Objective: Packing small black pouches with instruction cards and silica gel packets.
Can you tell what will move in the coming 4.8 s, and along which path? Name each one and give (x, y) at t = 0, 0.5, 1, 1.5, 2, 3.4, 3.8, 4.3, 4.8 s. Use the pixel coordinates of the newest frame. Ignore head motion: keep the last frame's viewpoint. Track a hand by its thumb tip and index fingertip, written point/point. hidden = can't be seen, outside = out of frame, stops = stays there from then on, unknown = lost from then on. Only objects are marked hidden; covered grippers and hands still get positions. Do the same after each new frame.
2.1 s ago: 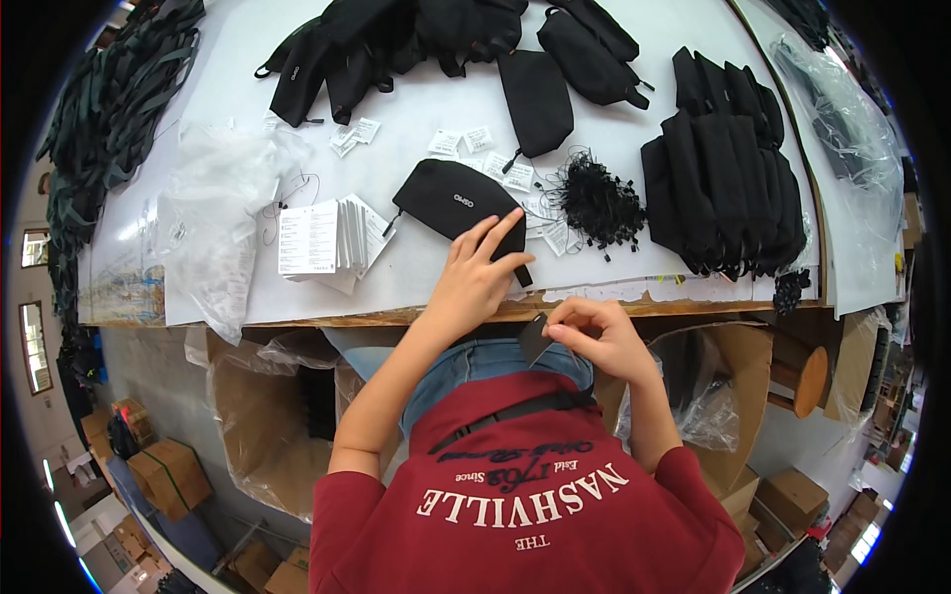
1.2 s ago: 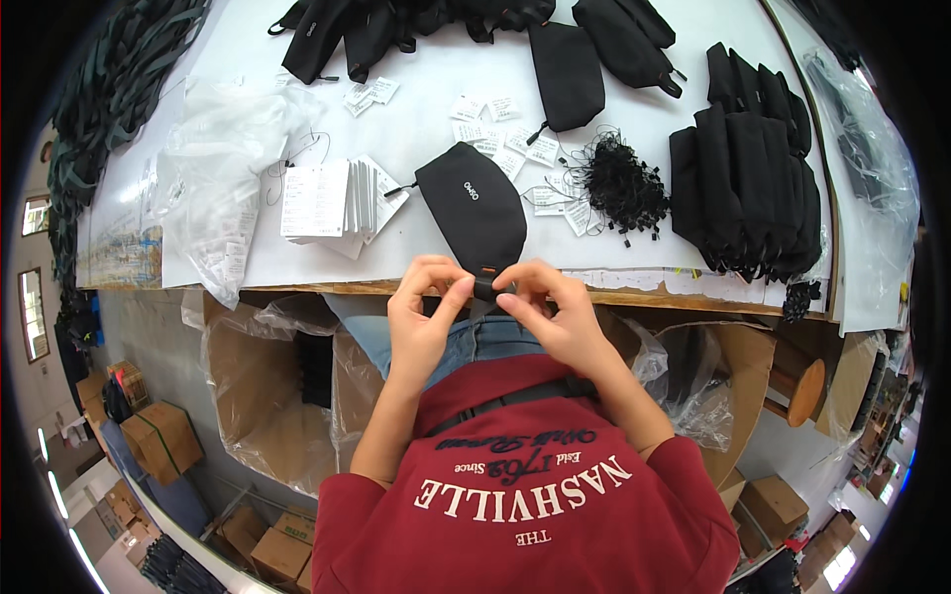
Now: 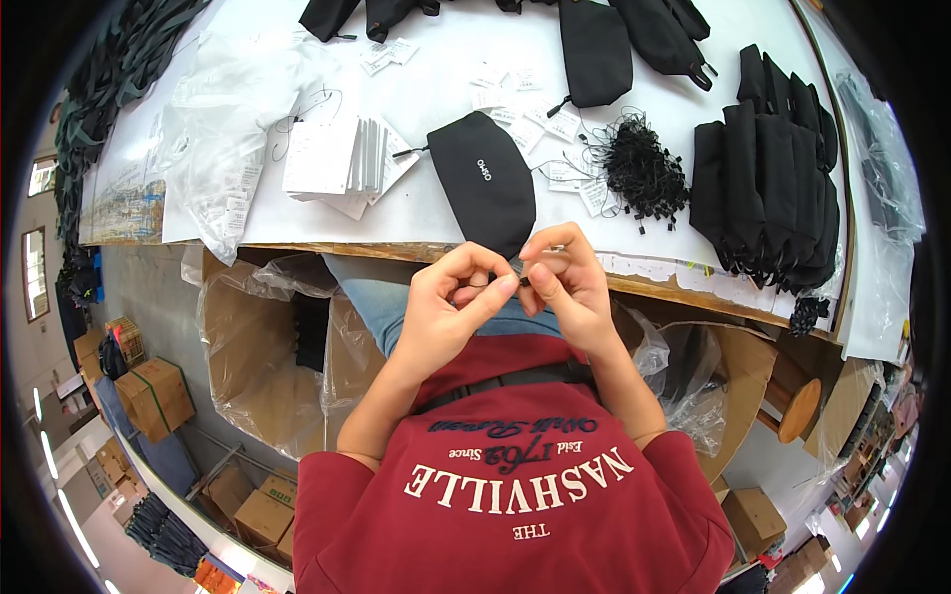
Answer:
black zip pouch: (484, 181) (485, 183) (484, 183) (481, 172) (486, 219) (477, 243) (472, 229) (479, 246) (468, 237)
dark gray folded instruction card: hidden hidden hidden (528, 310) (537, 295) (542, 301) (541, 298) (539, 298) (527, 283)
white silica gel packet: (525, 137) (525, 137) (525, 137) (525, 137) (525, 137) (525, 137) (511, 160) (514, 163) hidden
left hand: (510, 286)/(507, 280) (509, 283)/(507, 277) (505, 282)/(503, 277) (525, 340)/(520, 332) (476, 254)/(491, 225) (460, 264)/(467, 248) (463, 245)/(455, 228) (469, 268)/(464, 255) (459, 270)/(458, 264)
right hand: (530, 270)/(526, 254) (526, 267)/(526, 253) (517, 266)/(518, 258) (480, 235)/(478, 187) (546, 230)/(530, 201) (515, 219)/(494, 193) (518, 170)/(534, 151) (529, 183)/(548, 176) (537, 256)/(545, 233)

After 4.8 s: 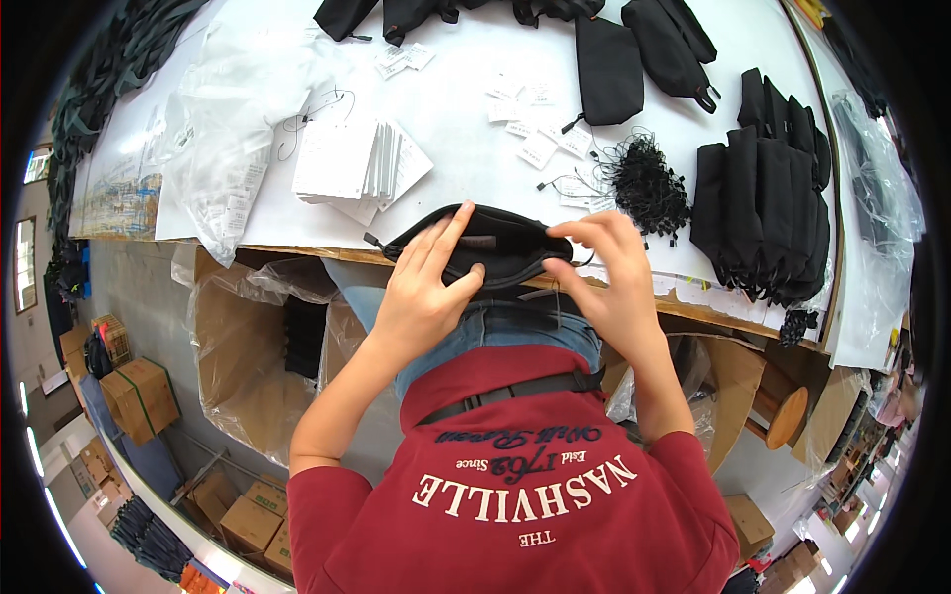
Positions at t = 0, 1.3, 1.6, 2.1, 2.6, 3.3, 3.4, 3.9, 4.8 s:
black zip pouch: (483, 248) (485, 222) (482, 223) (486, 222) (485, 216) (486, 218) (490, 219) stops
dark gray folded instruction card: (539, 296) (646, 190) (612, 165) (604, 165) (496, 216) hidden hidden hidden hidden
left hand: (471, 280)/(471, 274) (480, 271)/(473, 260) (478, 274)/(476, 258) (477, 274)/(474, 260) (480, 261)/(472, 244) (482, 251)/(487, 233) (483, 251)/(487, 234) (479, 243)/(484, 226) (482, 236)/(482, 215)
right hand: (551, 269)/(560, 248) (661, 199)/(641, 199) (627, 167)/(610, 193) (616, 167)/(593, 179) (531, 222)/(545, 207) (572, 222)/(573, 210) (576, 219)/(576, 209) (582, 230)/(582, 227) (582, 240)/(578, 234)

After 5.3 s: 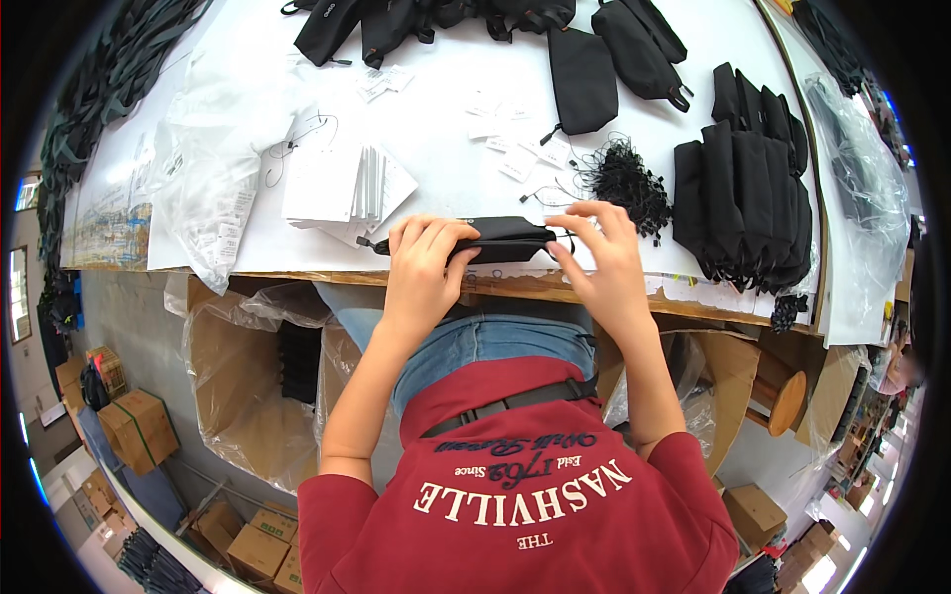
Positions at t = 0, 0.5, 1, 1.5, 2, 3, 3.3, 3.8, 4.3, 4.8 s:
black zip pouch: (478, 239) (468, 218) (475, 300) (463, 274) (437, 247) (440, 213) (463, 213) (479, 246) (551, 284) (830, 211)
left hand: (469, 251)/(472, 237) (448, 256)/(390, 220) (483, 287)/(486, 254) (454, 254)/(471, 244) (415, 215)/(441, 225) (425, 191)/(434, 177) (428, 198)/(456, 190) (434, 261)/(405, 192) (440, 272)/(445, 235) (467, 277)/(485, 256)
right hand: (561, 245)/(560, 225) (548, 264)/(555, 249) (516, 251)/(506, 215) (502, 282)/(510, 272) (496, 339)/(501, 329) (484, 315)/(489, 293) (503, 295)/(498, 239) (544, 279)/(553, 213) (582, 306)/(578, 266) (797, 236)/(818, 230)

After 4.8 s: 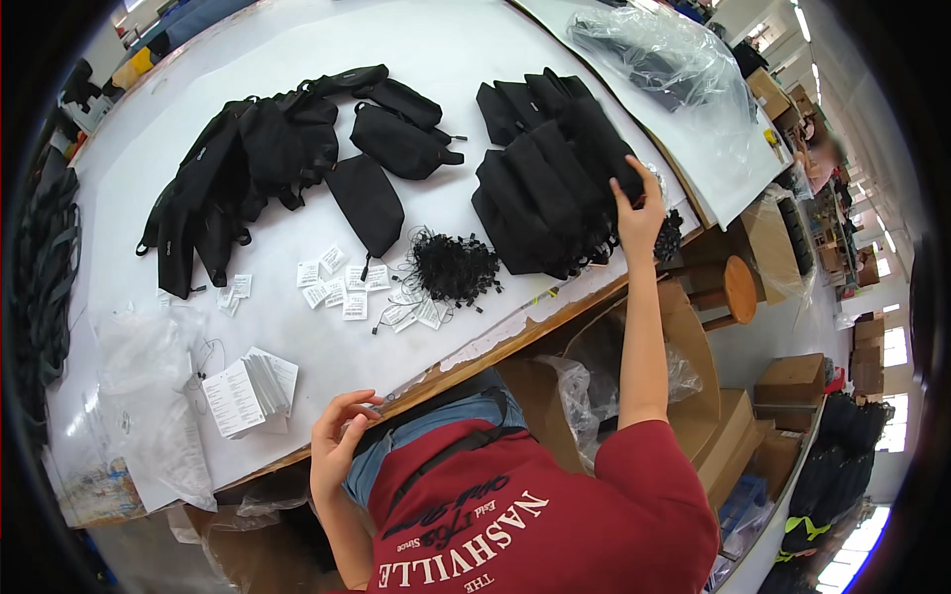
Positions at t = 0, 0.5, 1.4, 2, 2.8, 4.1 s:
black zip pouch: (605, 148) (611, 169) (596, 162) stops
dark gray folded instruction card: (232, 398) (232, 398) (229, 406) (255, 424) (362, 412) (435, 390)
black tag string: hidden hidden (396, 287) (432, 217) (372, 383) (412, 365)
left hand: (364, 417)/(368, 394) (224, 411)/(211, 402) (225, 402)/(203, 408) (250, 415)/(232, 408) (368, 405)/(357, 392) (247, 203)/(258, 207)
right hand: (614, 181)/(628, 159) (627, 214)/(631, 187) (402, 299)/(408, 294) (433, 216)/(438, 210) (380, 390)/(381, 377) (422, 376)/(419, 377)

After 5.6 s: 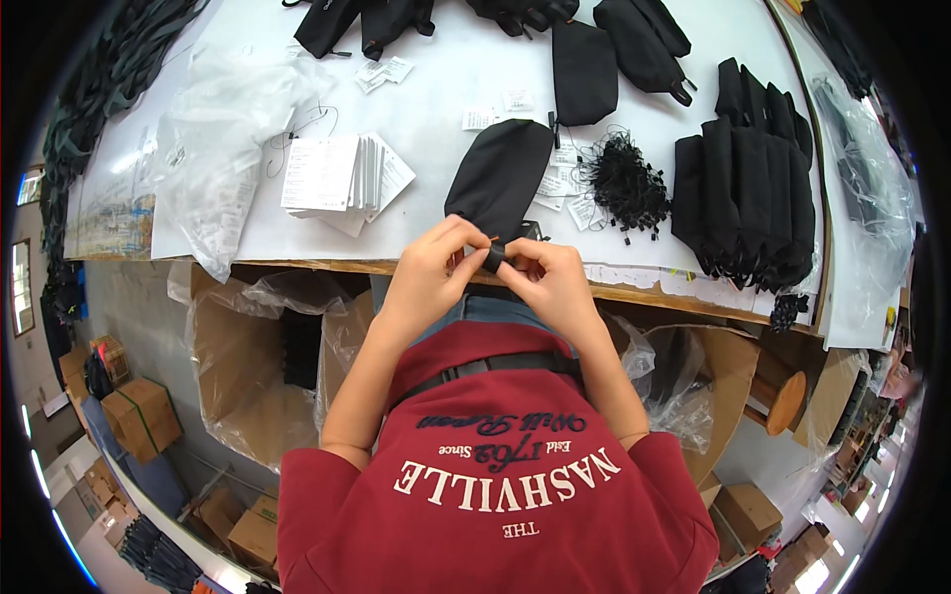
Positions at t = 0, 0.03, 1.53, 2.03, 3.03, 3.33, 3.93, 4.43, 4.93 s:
black zip pouch: (498, 178) (498, 179) (490, 177) (492, 179) (509, 192) (516, 236) (505, 264) (499, 253) (490, 236)
dark gray folded instruction card: (529, 232) (529, 231) (507, 259) (511, 301) (530, 311) hidden hidden hidden (548, 291)
left hand: (480, 258)/(481, 247) (479, 255)/(480, 246) (487, 260)/(481, 259) (491, 275)/(489, 270) (524, 253)/(546, 237) (475, 240)/(499, 231) (475, 272)/(495, 256) (471, 299)/(484, 278) outside/(789, 591)
right hand: (502, 267)/(505, 259) (503, 265)/(505, 257) (510, 261)/(512, 258) (502, 275)/(505, 273) (530, 225)/(530, 229) (546, 243)/(551, 239) (535, 264)/(538, 260) (540, 225)/(546, 222) (540, 227)/(542, 224)

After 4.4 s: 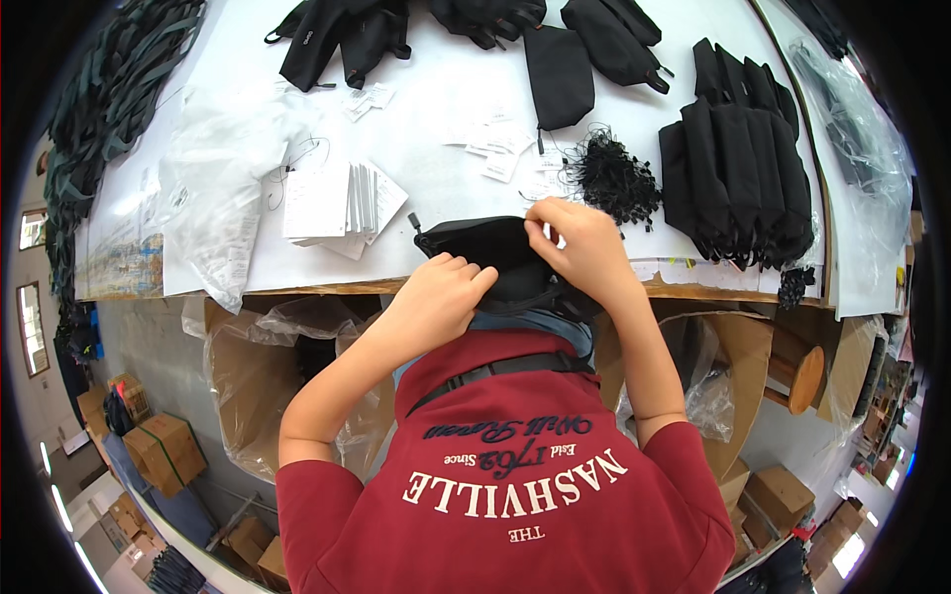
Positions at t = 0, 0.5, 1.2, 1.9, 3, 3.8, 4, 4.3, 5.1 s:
black zip pouch: (493, 261) (484, 246) (501, 245) (495, 241) (489, 218) (495, 246) (492, 252) (495, 251) (485, 252)
dark gray folded instruction card: hidden (545, 293) (553, 291) (556, 292) (639, 268) (618, 197) (613, 193) (607, 195) hidden
black tag string: hidden hidden hidden hidden (588, 225) (584, 254) (589, 260) (587, 266) hidden
left hand: (472, 309)/(482, 287) outside/(800, 571) (603, 349)/(674, 422) (489, 277)/(508, 261) (482, 239)/(473, 222) (479, 267)/(472, 256) (472, 273)/(468, 260) (473, 274)/(470, 260) (490, 263)/(472, 240)
right hand: (530, 230)/(536, 226) (531, 231)/(533, 228) (557, 245)/(553, 234) (538, 220)/(530, 208) (644, 276)/(658, 244) (636, 186)/(610, 207) (632, 179)/(608, 200) (626, 183)/(603, 206) (513, 288)/(528, 268)

